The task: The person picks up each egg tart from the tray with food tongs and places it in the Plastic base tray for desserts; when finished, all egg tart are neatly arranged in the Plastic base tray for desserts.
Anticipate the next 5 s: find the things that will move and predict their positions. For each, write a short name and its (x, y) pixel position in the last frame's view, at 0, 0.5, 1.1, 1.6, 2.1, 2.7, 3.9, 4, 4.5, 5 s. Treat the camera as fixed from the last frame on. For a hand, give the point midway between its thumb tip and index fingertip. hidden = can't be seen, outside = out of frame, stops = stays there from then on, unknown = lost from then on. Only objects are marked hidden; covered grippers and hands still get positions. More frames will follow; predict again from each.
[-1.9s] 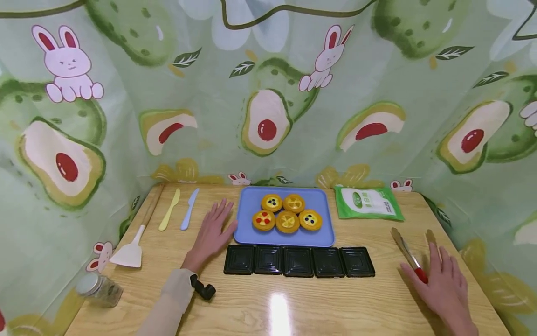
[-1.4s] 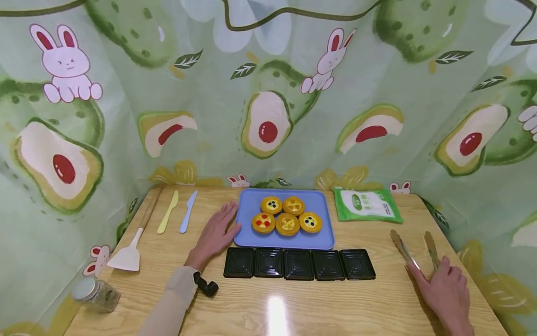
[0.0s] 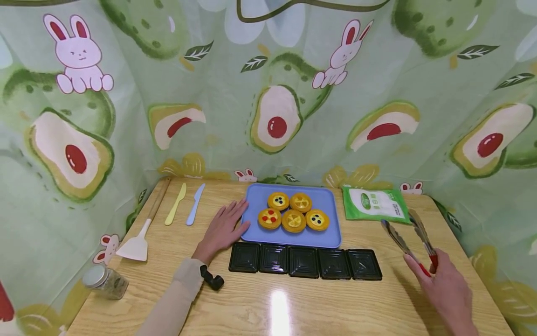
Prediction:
metal food tongs with red handle: (422, 254) (376, 242) (354, 232) (347, 235) (345, 236) (343, 237) (346, 235) stops
right hand: (416, 257) (371, 242) (349, 231) (344, 235) (343, 235) (342, 236) (344, 234) stops

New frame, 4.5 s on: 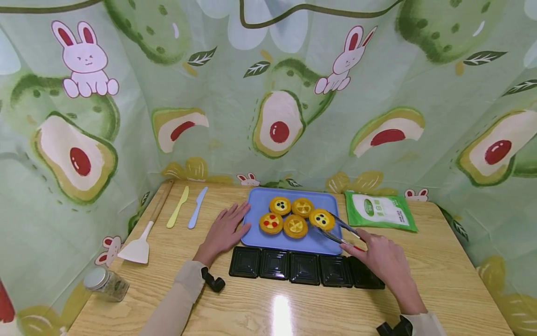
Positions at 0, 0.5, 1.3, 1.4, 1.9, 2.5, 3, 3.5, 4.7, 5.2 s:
metal food tongs with red handle: (350, 239) (348, 239) (338, 245) (335, 246) (316, 250) (292, 253) (279, 261) (279, 263) (280, 261) (290, 252)
egg tart with blueberries: (321, 220) (320, 220) (308, 226) (304, 228) (284, 233) (259, 243) (245, 256) stops
right hand: (348, 240) (347, 239) (337, 242) (334, 244) (315, 248) (290, 252) (279, 262) (278, 263) (279, 259) (290, 253)

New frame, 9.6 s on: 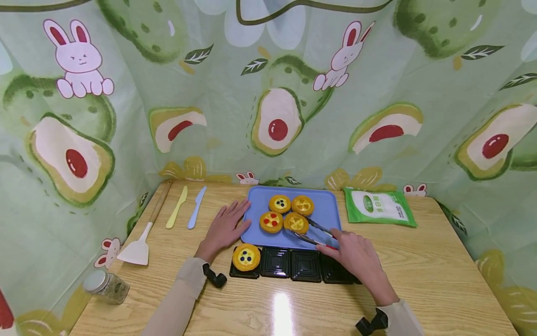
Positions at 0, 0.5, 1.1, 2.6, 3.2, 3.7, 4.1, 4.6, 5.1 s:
metal food tongs with red handle: (325, 241) (326, 240) (323, 243) (311, 267) (311, 265) (317, 258) (324, 246) (333, 233) (329, 225)
egg tart with pale yellow fruit slices: (295, 223) (296, 223) (291, 228) (277, 259) stops
right hand: (325, 243) (326, 243) (325, 247) (311, 268) (314, 270) (320, 264) (324, 251) (333, 230) (328, 228)

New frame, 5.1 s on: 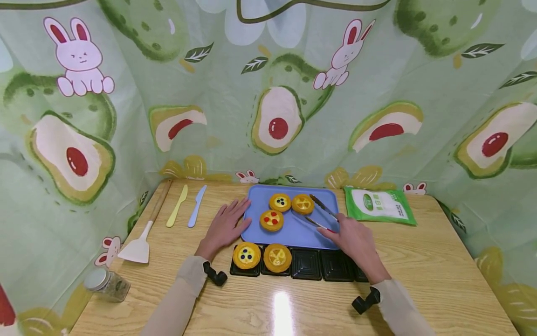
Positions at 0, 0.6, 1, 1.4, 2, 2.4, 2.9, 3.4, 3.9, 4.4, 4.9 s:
metal food tongs with red handle: (329, 224) (326, 223) (326, 223) (326, 223) (330, 225) (334, 230) (337, 238) (342, 255) (342, 275) stops
egg tart with orange fruit cubes: (303, 204) (303, 204) (303, 204) (303, 204) (307, 206) (307, 210) (309, 218) (312, 235) (310, 257) (308, 261) (307, 260)
right hand: (328, 226) (326, 226) (326, 226) (326, 225) (330, 227) (332, 231) (336, 241) (340, 255) (342, 279) stops

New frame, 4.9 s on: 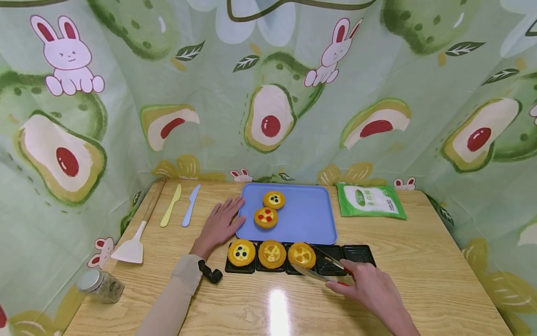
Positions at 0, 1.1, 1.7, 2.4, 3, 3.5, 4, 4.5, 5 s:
metal food tongs with red handle: (334, 273) (330, 257) (315, 232) (298, 229) (295, 228) (295, 228) (296, 229) (304, 228) (316, 230)
egg tart with red berries: (266, 217) (266, 217) (266, 217) (266, 217) (265, 218) (266, 217) (267, 217) (273, 215) (284, 215)
right hand: (333, 276) (331, 263) (315, 238) (301, 235) (295, 233) (296, 233) (299, 234) (306, 234) (319, 237)

